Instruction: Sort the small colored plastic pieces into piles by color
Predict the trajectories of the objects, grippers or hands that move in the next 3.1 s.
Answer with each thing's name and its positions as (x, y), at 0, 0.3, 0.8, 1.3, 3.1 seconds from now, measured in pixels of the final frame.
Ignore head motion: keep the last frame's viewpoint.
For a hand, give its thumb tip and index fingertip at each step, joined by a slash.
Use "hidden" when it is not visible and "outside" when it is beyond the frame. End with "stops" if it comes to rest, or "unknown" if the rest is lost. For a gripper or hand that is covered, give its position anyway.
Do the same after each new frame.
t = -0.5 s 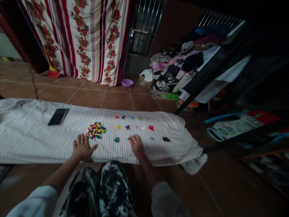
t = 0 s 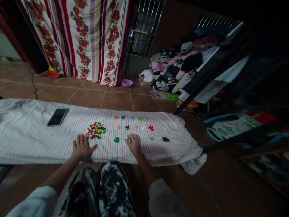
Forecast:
right hand: (127, 139)/(127, 138) (129, 139)/(127, 139) (129, 139)/(126, 139) (150, 137)/(148, 134) (148, 140)/(144, 137)

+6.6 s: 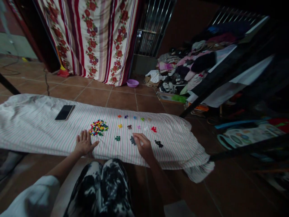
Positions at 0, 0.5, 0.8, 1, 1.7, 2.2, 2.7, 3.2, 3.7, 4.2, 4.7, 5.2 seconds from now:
tan plastic piece: hidden hidden hidden hidden (102, 131) (116, 125) (150, 119) stops
left hand: (98, 142)/(88, 132) (98, 143)/(88, 133) (91, 140)/(90, 134) unknown

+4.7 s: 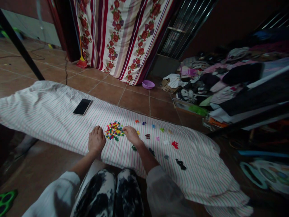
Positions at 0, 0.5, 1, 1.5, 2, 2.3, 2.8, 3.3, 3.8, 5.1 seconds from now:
dark gray plastic piece: hidden (124, 131) (133, 133) (152, 140) (150, 150) hidden hidden hidden hidden hidden
dark gray plastic piece: hidden hidden hidden hidden hidden hidden hidden (124, 130) (129, 132) (152, 151)
right hand: (126, 131)/(122, 131) (126, 133)/(123, 132) (133, 135)/(131, 133) (154, 143)/(150, 140) (154, 153)/(150, 150) (150, 148)/(146, 146) (130, 137)/(126, 136) (125, 132)/(122, 131) (130, 134)/(128, 133) (154, 153)/(152, 150)

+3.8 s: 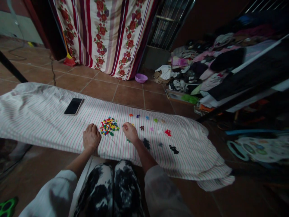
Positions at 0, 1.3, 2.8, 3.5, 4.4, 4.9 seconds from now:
dark gray plastic piece: (123, 126) (147, 141) hidden hidden hidden hidden
dark gray plastic piece: hidden hidden (116, 124) (126, 127) (148, 142) hidden
right hand: (125, 128)/(123, 126) (149, 143)/(147, 140) (118, 125)/(116, 125) (126, 128)/(125, 127) (150, 143)/(148, 142) (146, 139)/(143, 137)

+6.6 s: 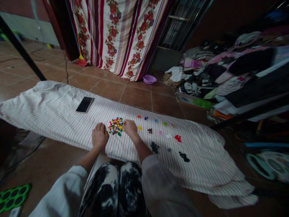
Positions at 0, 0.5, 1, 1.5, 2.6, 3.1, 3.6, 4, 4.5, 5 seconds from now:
dark gray plastic piece: hidden (122, 123) (128, 123) (152, 137) hidden hidden hidden hidden hidden hidden
black plastic piece: hidden hidden hidden hidden hidden hidden (123, 122) (125, 122) (126, 122) (155, 131)
right hand: (125, 124)/(123, 124) (125, 125)/(123, 124) (129, 125)/(127, 124) (154, 139)/(150, 136) (151, 138)/(148, 136) (125, 124)/(123, 124) (123, 123)/(123, 123) (126, 124)/(124, 122) (126, 122)/(125, 125) (156, 133)/(152, 132)

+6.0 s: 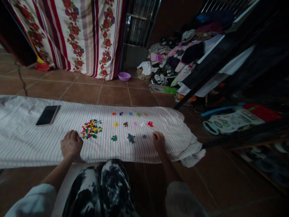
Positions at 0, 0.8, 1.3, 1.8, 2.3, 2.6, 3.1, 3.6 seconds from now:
small dark plastic piece: hidden hidden hidden hidden (96, 124) (95, 124) (107, 133) (144, 135)
right hand: (154, 136)/(152, 134) (148, 131)/(147, 130) (106, 131)/(103, 131) (98, 124)/(95, 125) (98, 124)/(96, 124) (97, 126)/(95, 125) (107, 136)/(105, 134) (145, 136)/(144, 135)

